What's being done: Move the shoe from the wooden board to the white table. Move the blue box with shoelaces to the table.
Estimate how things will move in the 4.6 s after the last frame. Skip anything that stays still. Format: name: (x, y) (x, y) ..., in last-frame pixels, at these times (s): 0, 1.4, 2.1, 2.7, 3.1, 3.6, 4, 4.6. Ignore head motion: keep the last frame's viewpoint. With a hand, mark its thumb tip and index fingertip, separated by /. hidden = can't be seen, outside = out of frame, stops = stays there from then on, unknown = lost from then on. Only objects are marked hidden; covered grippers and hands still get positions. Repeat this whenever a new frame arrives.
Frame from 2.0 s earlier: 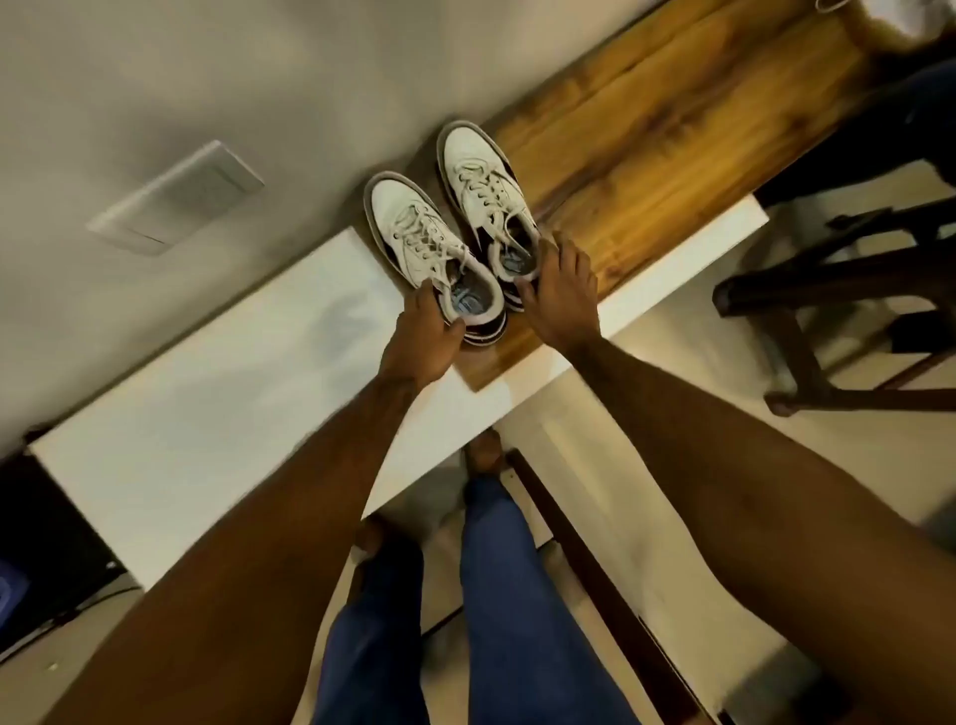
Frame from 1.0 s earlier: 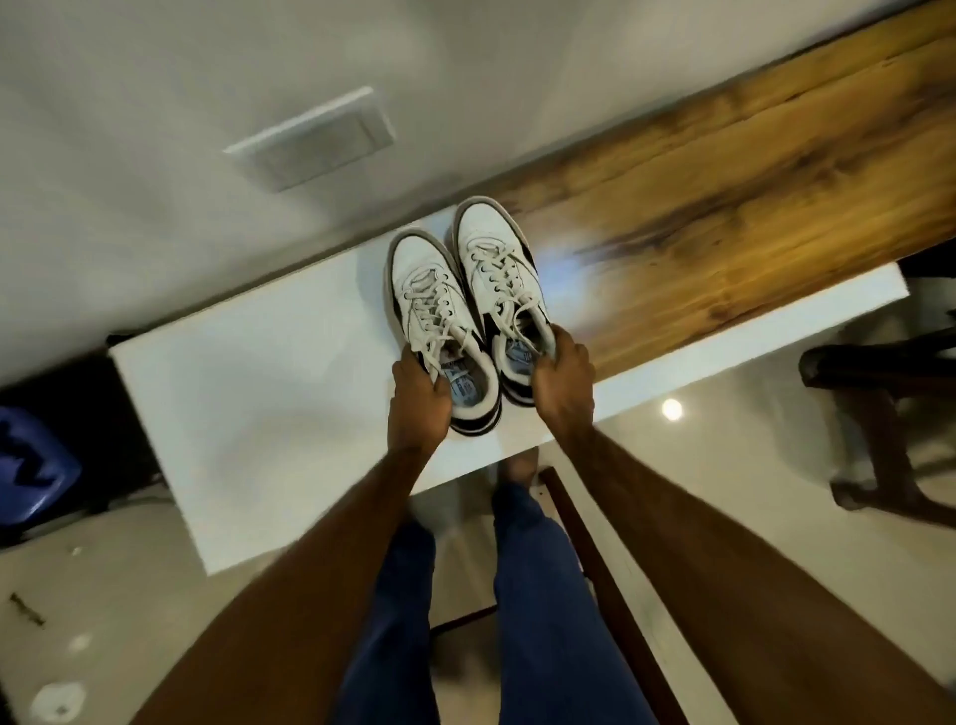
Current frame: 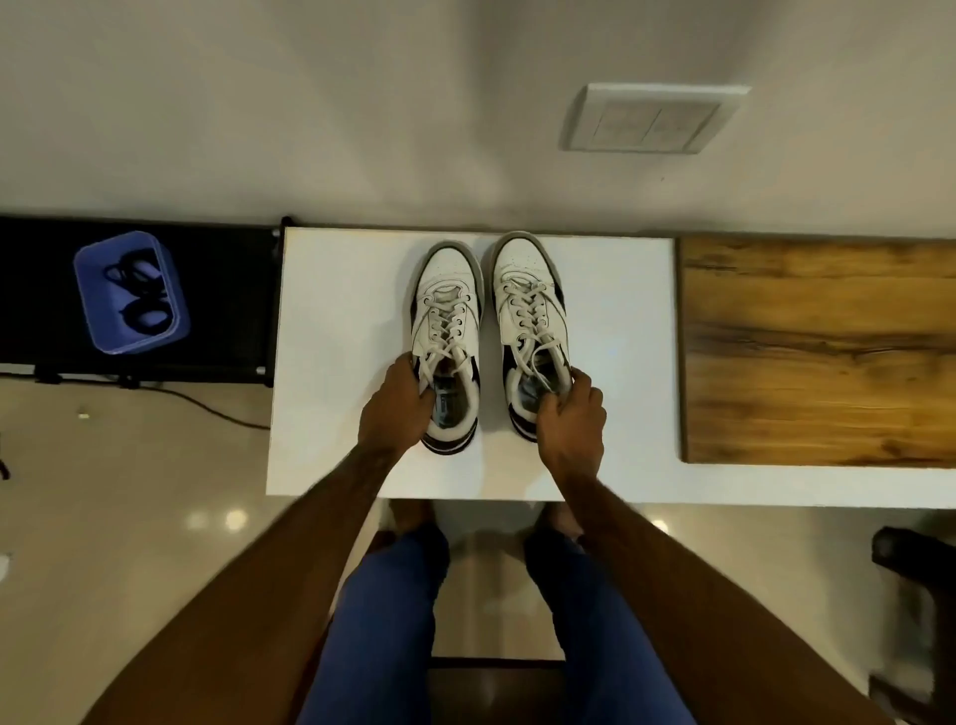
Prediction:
white sneaker: (447, 344) (446, 366) (489, 370) (496, 368) (483, 330) (479, 318) stops
white sneaker: (530, 332) (533, 372) (427, 388) (437, 398) (415, 352) (397, 331) stops
white shoelace: (527, 314) (536, 343) (433, 388) (433, 370) (408, 323) (396, 318) stops
left hand: (430, 389)/(421, 364) (482, 377)/(527, 377) (503, 317)/(480, 297) (460, 396)/(395, 345) (438, 355)/(368, 315) (340, 353)/(322, 325) (137, 380)/(110, 365) (114, 348)/(109, 342)
right hand: (554, 395)/(570, 373) (554, 433)/(568, 399) (563, 394)/(583, 358) (473, 438)/(524, 359) (449, 393)/(504, 326) (430, 377)/(439, 324) (268, 380)/(254, 356) (209, 347)/(213, 315)

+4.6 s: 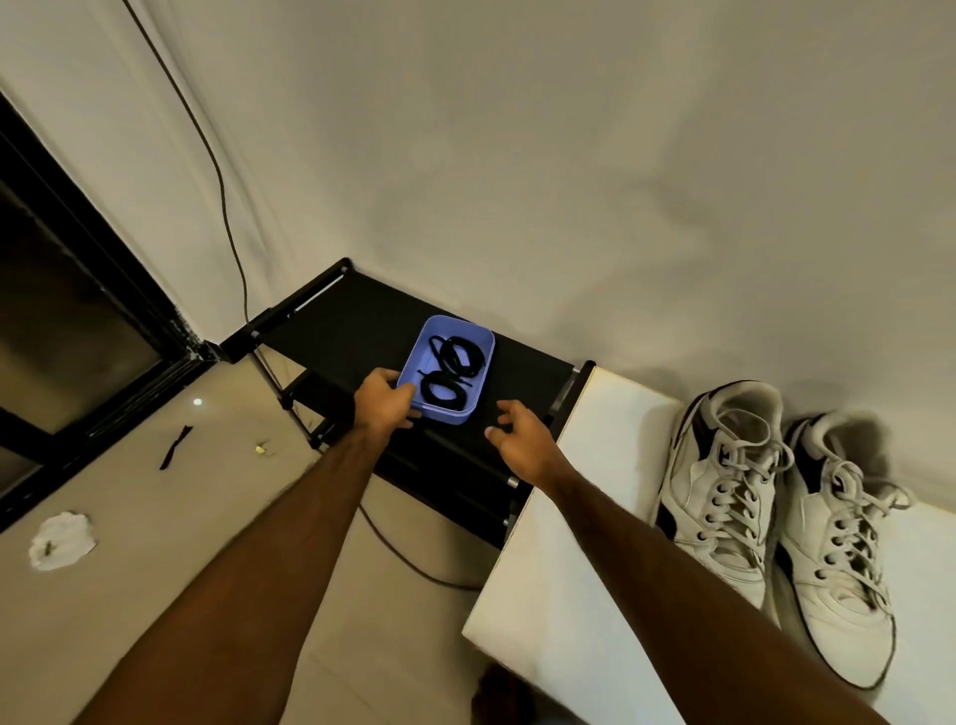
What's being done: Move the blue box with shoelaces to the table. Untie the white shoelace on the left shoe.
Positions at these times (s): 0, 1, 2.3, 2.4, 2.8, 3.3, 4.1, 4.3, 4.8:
white sneaker: (839, 546) (839, 546) (834, 542) (844, 553) (932, 689) outside stops
white sneaker: (724, 508) (724, 508) (724, 502) (725, 509) (779, 631) (788, 673) stops
blue box with black shoelaces: (447, 369) outside outside stops
white shoelace: (741, 493) (741, 493) (732, 468) (735, 472) (795, 585) (831, 662) (839, 648) (829, 645) (818, 647)
left hand: (406, 391)/(401, 385) outside (775, 592)/(777, 529) (772, 595)/(776, 522) outside/(848, 647) (837, 635)/(827, 585) (672, 488)/(689, 479) (621, 486)/(636, 462) (799, 548)/(782, 518)
right hand: (490, 429)/(501, 405) outside (806, 581)/(893, 543) (815, 596)/(905, 556) outside (919, 695)/(937, 640) outside outside (848, 627)/(846, 602)

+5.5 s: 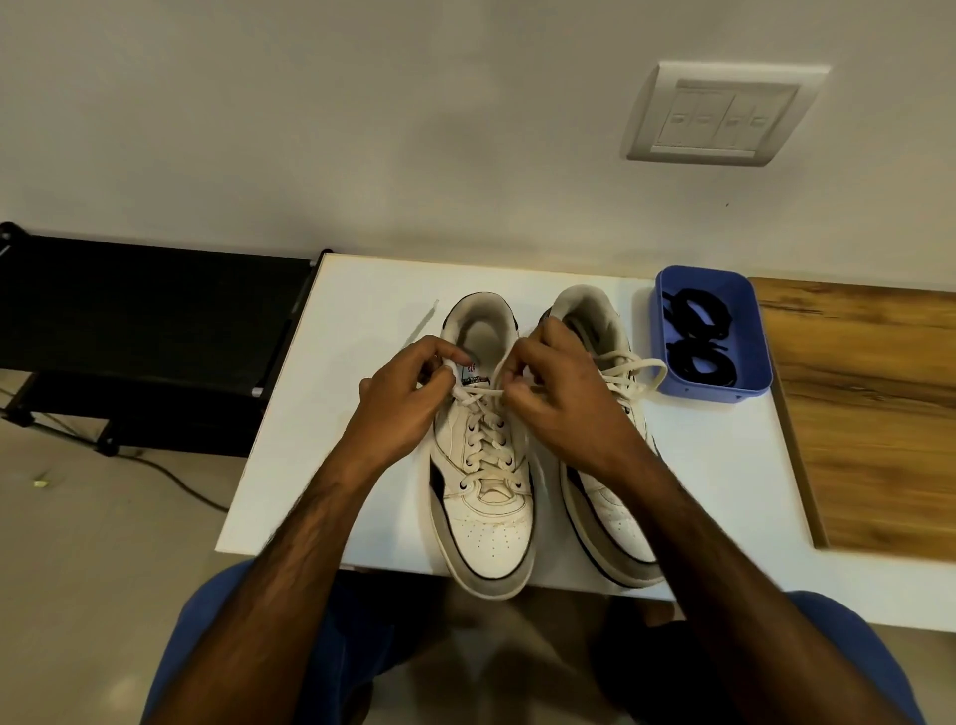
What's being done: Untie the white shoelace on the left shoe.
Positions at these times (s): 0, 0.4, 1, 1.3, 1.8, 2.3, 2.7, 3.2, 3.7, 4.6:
left hand: (448, 366)/(471, 357) (449, 362)/(471, 355) (451, 360)/(474, 356) (450, 359)/(474, 354) (449, 359)/(473, 356) (446, 359)/(474, 354) (485, 389)/(487, 374) (479, 384)/(477, 381) (495, 379)/(491, 384) (415, 327)/(426, 343)
right hand: (507, 376)/(509, 387) (475, 384)/(475, 370) (476, 371)/(473, 354) (476, 378)/(484, 373) (486, 356)/(481, 356) (525, 338)/(517, 346) (572, 366)/(569, 410) (525, 384)/(502, 368) (530, 374)/(506, 364) (542, 368)/(506, 363)

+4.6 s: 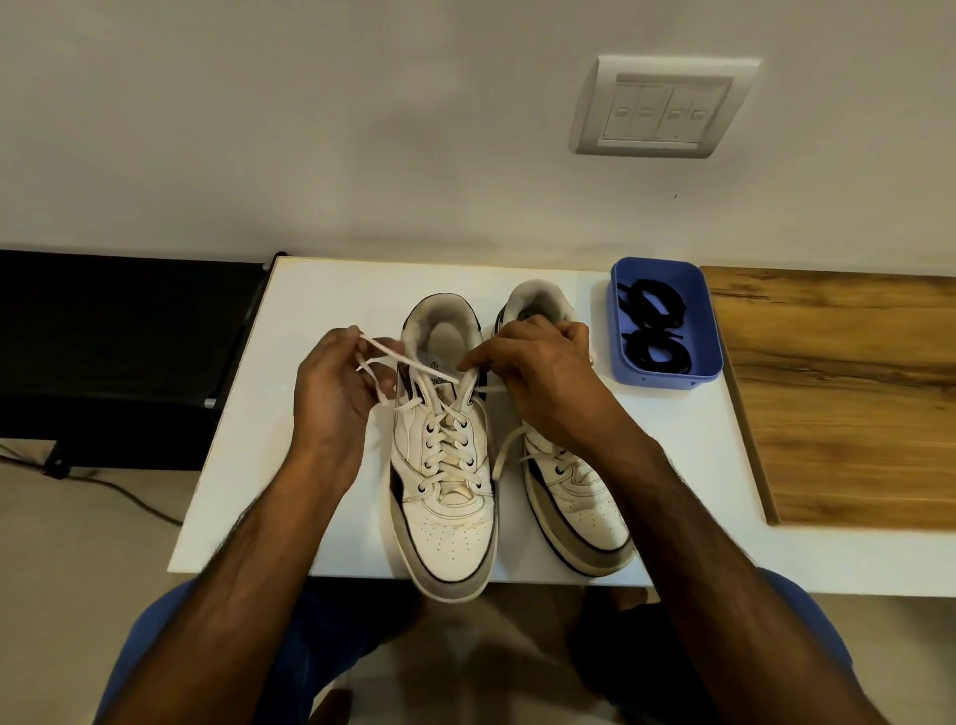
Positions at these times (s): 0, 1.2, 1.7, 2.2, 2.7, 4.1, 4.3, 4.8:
white shoelace: (441, 408) (449, 428) (451, 421) (438, 427) (448, 434) (442, 419) (445, 425) (450, 410)
left hand: (364, 329)/(376, 345) (450, 378)/(450, 379) (458, 379)/(447, 361) (329, 347)/(339, 352) (426, 346)/(432, 333) (405, 365)/(428, 358) stops
right hand: (498, 364)/(461, 361) (509, 363)/(458, 363) (509, 364)/(463, 363) (503, 362)/(460, 361) (444, 392)/(448, 375) (466, 352)/(465, 357) (420, 393)/(419, 363) (472, 338)/(467, 338)

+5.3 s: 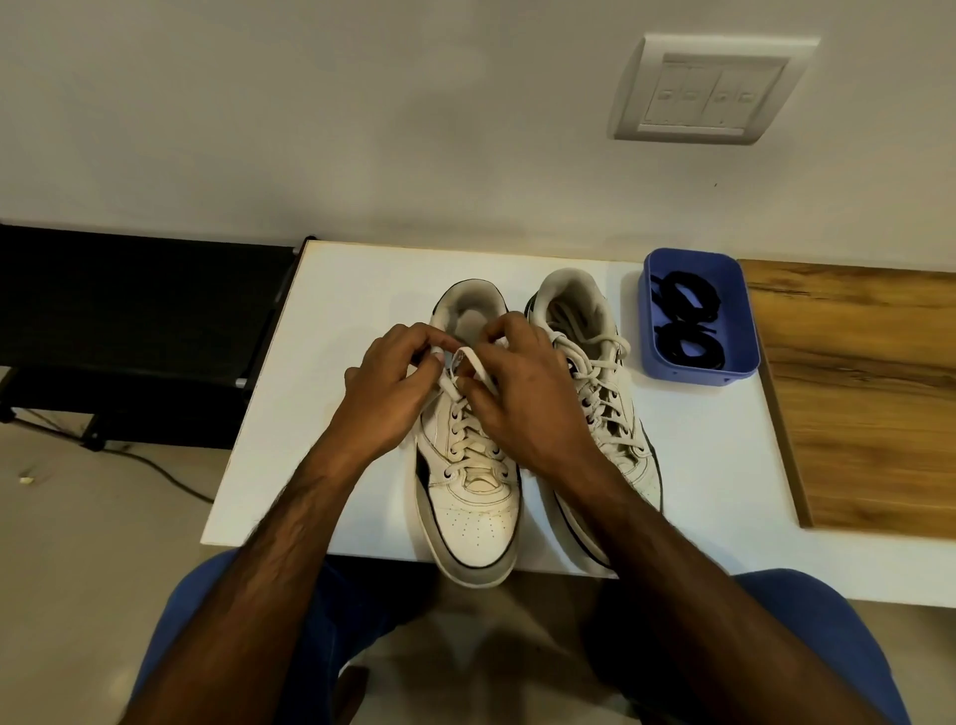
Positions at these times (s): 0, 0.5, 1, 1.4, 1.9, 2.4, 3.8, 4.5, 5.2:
white sneaker: (469, 433) (468, 434) (468, 433) (470, 432) (472, 432) (433, 424) (459, 424) stops
white shoelace: (475, 414) (472, 404) (491, 391) (500, 401) (486, 431) (450, 418) (473, 418) stops
left hand: (437, 347)/(458, 346) (441, 348)/(453, 350) (437, 350)/(461, 345) (459, 358)/(465, 352) (473, 395)/(473, 382) (434, 368)/(430, 370) (466, 372)/(469, 357) (477, 370)/(475, 347) (448, 353)/(448, 320)
right hand: (462, 375)/(461, 357) (457, 373)/(456, 347) (525, 317)/(516, 317) (533, 360)/(534, 366) (516, 369)/(498, 353) (487, 369)/(459, 352) (488, 344)/(498, 313) (501, 350)/(488, 352) (498, 347)/(484, 344)

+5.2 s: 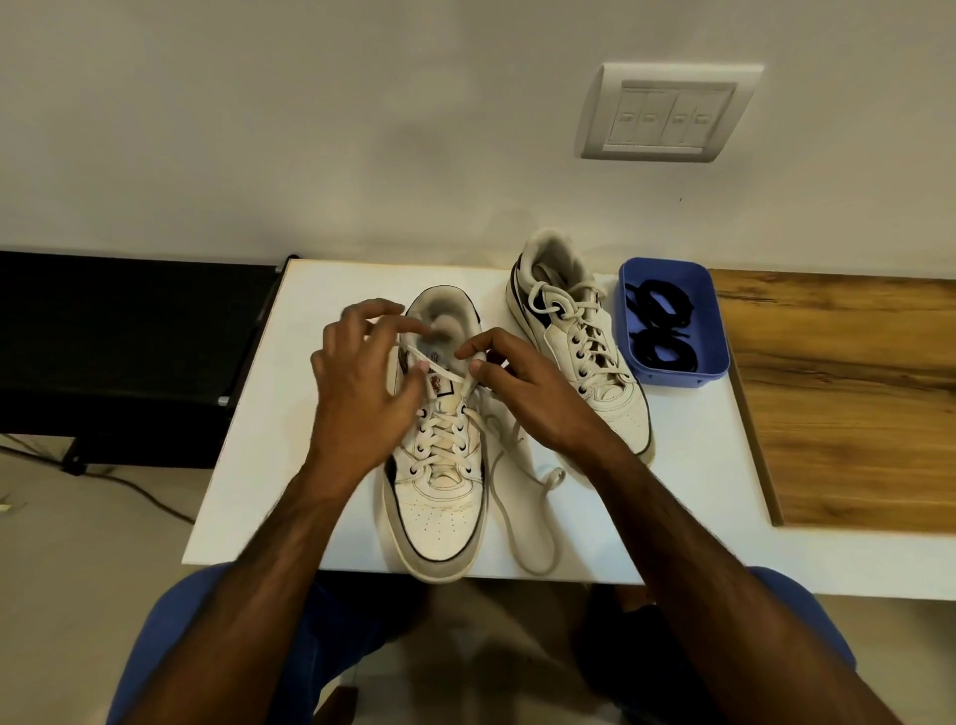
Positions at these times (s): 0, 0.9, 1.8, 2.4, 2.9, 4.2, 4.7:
white shoelace: (447, 423) (453, 423) (442, 435) stops
left hand: (426, 366)/(425, 334) (456, 378)/(460, 351) (348, 367)/(346, 386) (433, 368)/(430, 342) (406, 369)/(423, 352) stops
right hand: (474, 359)/(460, 357) (474, 357)/(463, 358) (469, 361)/(458, 359) (436, 412)/(438, 395) (459, 405)/(464, 404) (451, 385)/(455, 392) (431, 410)/(429, 399)

